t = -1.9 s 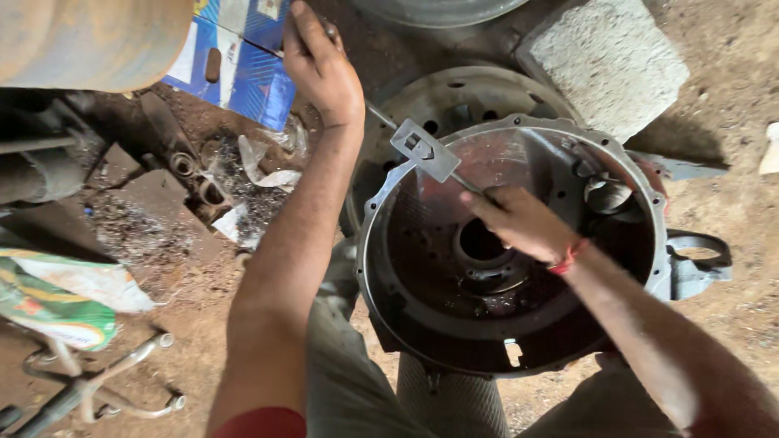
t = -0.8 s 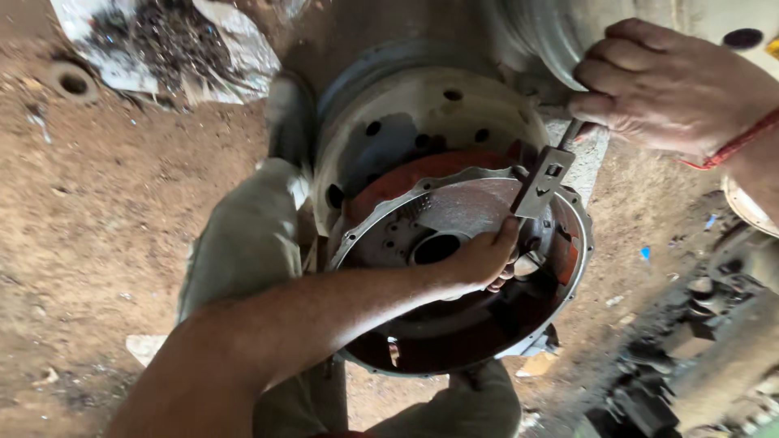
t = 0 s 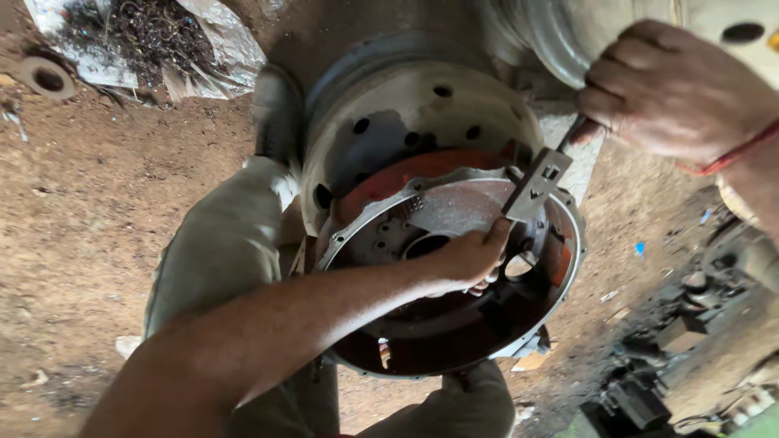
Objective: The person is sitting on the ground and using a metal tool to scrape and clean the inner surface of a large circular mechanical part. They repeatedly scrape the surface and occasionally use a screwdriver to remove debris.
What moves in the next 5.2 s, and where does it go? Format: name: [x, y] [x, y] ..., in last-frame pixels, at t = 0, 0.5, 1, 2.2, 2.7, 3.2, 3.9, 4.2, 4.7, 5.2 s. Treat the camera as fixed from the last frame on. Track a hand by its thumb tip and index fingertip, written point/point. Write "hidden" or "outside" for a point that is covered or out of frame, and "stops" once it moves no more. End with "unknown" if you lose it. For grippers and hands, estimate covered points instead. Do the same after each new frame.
steel tap wrench with threading tap: [538, 185] [534, 184] [542, 187] [533, 180] [537, 191] [545, 206] [532, 197] [530, 199] [530, 185] [534, 171]
left hand: [509, 221]/[491, 264] [501, 212]/[473, 262] [507, 211]/[472, 262] [475, 221]/[447, 243] [474, 222]/[443, 241] [436, 240]/[476, 169] [414, 233]/[455, 175] [406, 224]/[447, 179] [412, 207]/[425, 189] [435, 213]/[435, 206]
right hand: [598, 110]/[603, 89] [592, 113]/[609, 113] [598, 139]/[622, 127] [583, 159]/[630, 137] [609, 178]/[650, 163] [605, 182]/[628, 170] [606, 185]/[616, 175] [608, 185]/[611, 180] [599, 173]/[604, 177] [599, 162]/[588, 159]

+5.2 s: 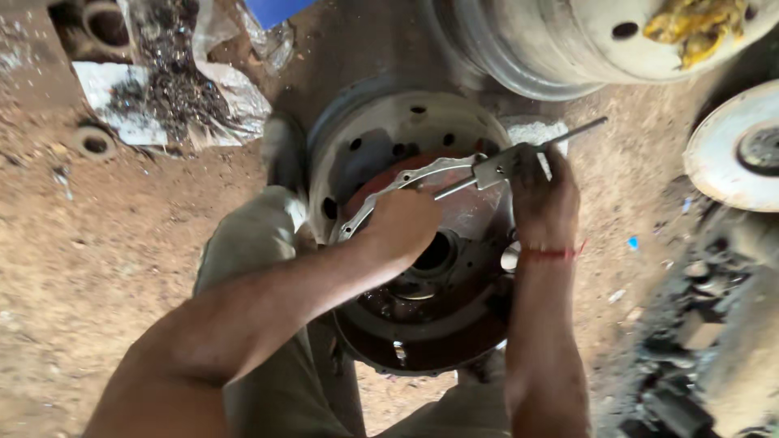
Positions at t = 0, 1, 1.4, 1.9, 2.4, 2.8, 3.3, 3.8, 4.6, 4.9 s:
steel tap wrench with threading tap: [503, 167] [485, 166] [498, 152] [505, 168] [510, 174] [508, 173] [513, 183] [511, 167] [508, 180] [502, 178]
left hand: [421, 216]/[421, 210] [442, 120]/[445, 107] [446, 125]/[414, 133] [549, 131]/[572, 138] [472, 128]/[471, 122] [472, 303]/[467, 303] [421, 73]/[435, 69] [410, 55]/[420, 48] [397, 54]/[404, 47] [391, 46]/[403, 41]
right hand: [558, 152]/[549, 152] [424, 146]/[424, 141] [411, 141]/[426, 119] [451, 209]/[444, 188] [523, 218]/[521, 211] [454, 87]/[467, 102] [519, 208]/[511, 211] [467, 132]/[475, 119] [533, 213]/[547, 198] [478, 230]/[482, 231]

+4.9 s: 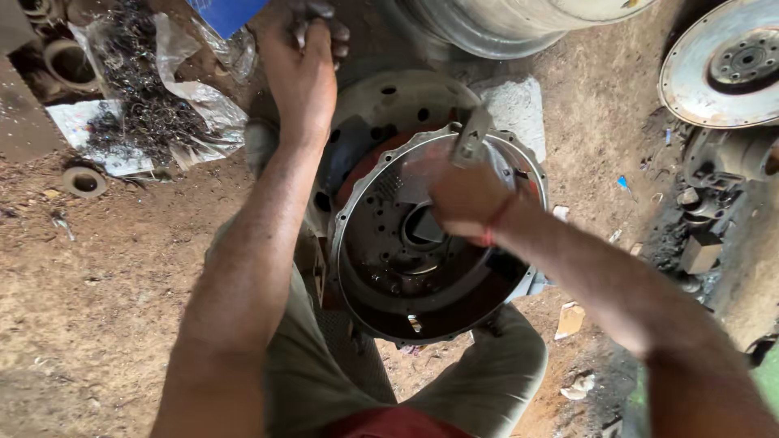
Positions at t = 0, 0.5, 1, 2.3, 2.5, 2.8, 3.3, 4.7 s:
steel tap wrench with threading tap: [471, 136] [474, 136] [483, 126] [473, 137] [464, 117] [463, 125] [473, 134] [470, 119]
left hand: [324, 25]/[333, 17] [336, 43]/[342, 33] [338, 20]/[366, 42] [362, 52]/[399, 100] [361, 61]/[397, 102] [343, 40]/[383, 57] [300, 46]/[326, 52] [330, 21]/[374, 52]
right hand: [458, 193]/[463, 194] [464, 84]/[459, 46] [505, 138]/[516, 157] [505, 137]/[530, 86] [444, 142]/[439, 133] [471, 186]/[458, 180] [476, 202]/[433, 159] [435, 196]/[467, 210]

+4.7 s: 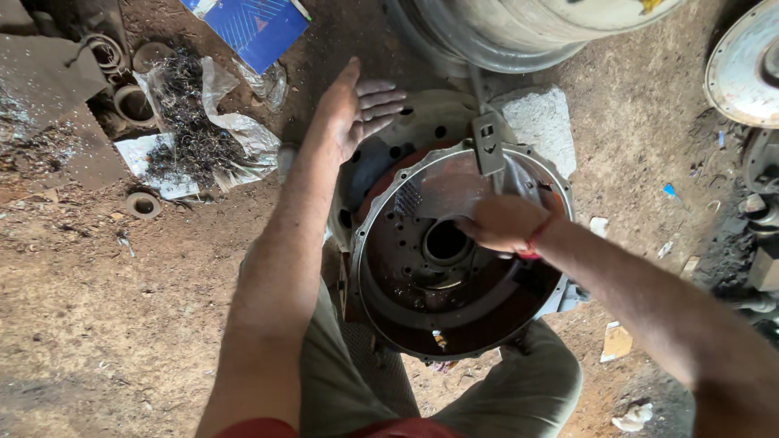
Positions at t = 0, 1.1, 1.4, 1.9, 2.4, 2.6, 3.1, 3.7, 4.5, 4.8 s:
steel tap wrench with threading tap: [488, 144] [492, 157] [501, 153] [496, 154] [513, 133] [484, 137] [474, 143] [429, 138] [444, 167] [489, 197]
thin metal wire pick: hidden hidden hidden hidden hidden hidden hidden hidden [457, 266] [535, 256]
left hand: [354, 60]/[396, 83] [361, 60]/[397, 82] [364, 61]/[396, 81] [376, 69]/[396, 81] [396, 86]/[407, 98] [450, 186]/[459, 153] [459, 145]/[473, 129] [405, 93]/[455, 128] [416, 114]/[470, 149] [476, 136]/[520, 190]
right hand: [455, 218]/[488, 232] [522, 171]/[489, 211] [519, 141]/[495, 159] [477, 140]/[498, 115] [492, 145]/[481, 130] [480, 159]/[467, 138] [475, 200]/[487, 179] [512, 270]/[518, 266] [446, 273]/[457, 277] [523, 264]/[530, 261]

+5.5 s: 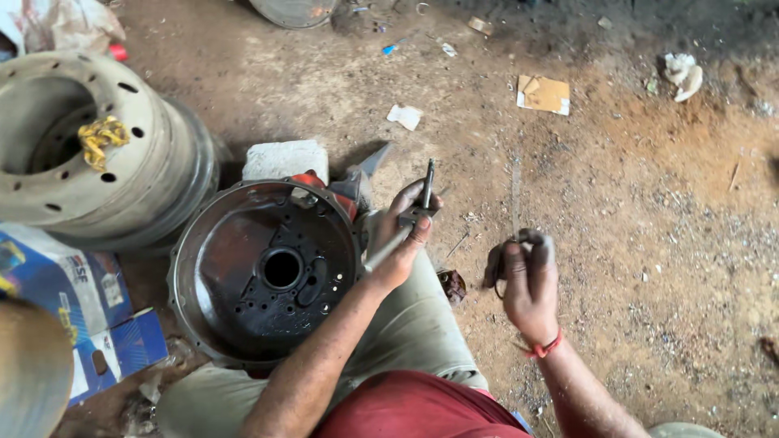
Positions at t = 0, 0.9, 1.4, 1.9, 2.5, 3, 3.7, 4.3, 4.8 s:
steel tap wrench with threading tap: [414, 219] [461, 229] [459, 227] [462, 240] [464, 233] [463, 234] [461, 234] [457, 233] [462, 239]
thin metal wire pick: [515, 213] [490, 225] [546, 233] [588, 239] [516, 246] [516, 246] [515, 246] [565, 212] [518, 245]
left hand: [431, 220]/[432, 185] [480, 236]/[468, 194] [469, 226]/[478, 211] [490, 260]/[466, 205] [487, 259]/[468, 199] [488, 258]/[466, 201] stops
right hand: [512, 246]/[511, 232] [502, 276]/[502, 238] [612, 228]/[608, 199] [591, 248]/[593, 238] [548, 292]/[540, 262] [548, 296]/[541, 266] [545, 292]/[539, 264] [587, 239]/[573, 226] [554, 273]/[543, 254]

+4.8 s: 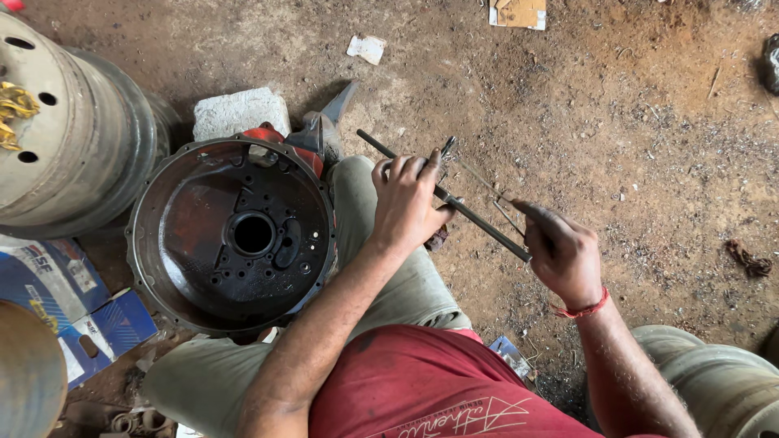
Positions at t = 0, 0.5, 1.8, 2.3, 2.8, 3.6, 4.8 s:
steel tap wrench with threading tap: [432, 189] [432, 190] [429, 190] [412, 183] [384, 194] [289, 234] [381, 262]
thin metal wire pick: [492, 191] [518, 190] [489, 186] [516, 162] [718, 187] [485, 229] [377, 221]
left hand: [457, 208]/[433, 151] [458, 210]/[433, 153] [454, 212]/[431, 154] [415, 176]/[433, 191] [361, 156]/[398, 173] [256, 210]/[304, 217] [363, 234]/[401, 275]
right hand: [531, 219]/[519, 200] [546, 211]/[535, 194] [525, 218]/[516, 199] [525, 181]/[518, 166] [691, 161]/[678, 164] [510, 200]/[506, 204] [398, 235]/[411, 234]

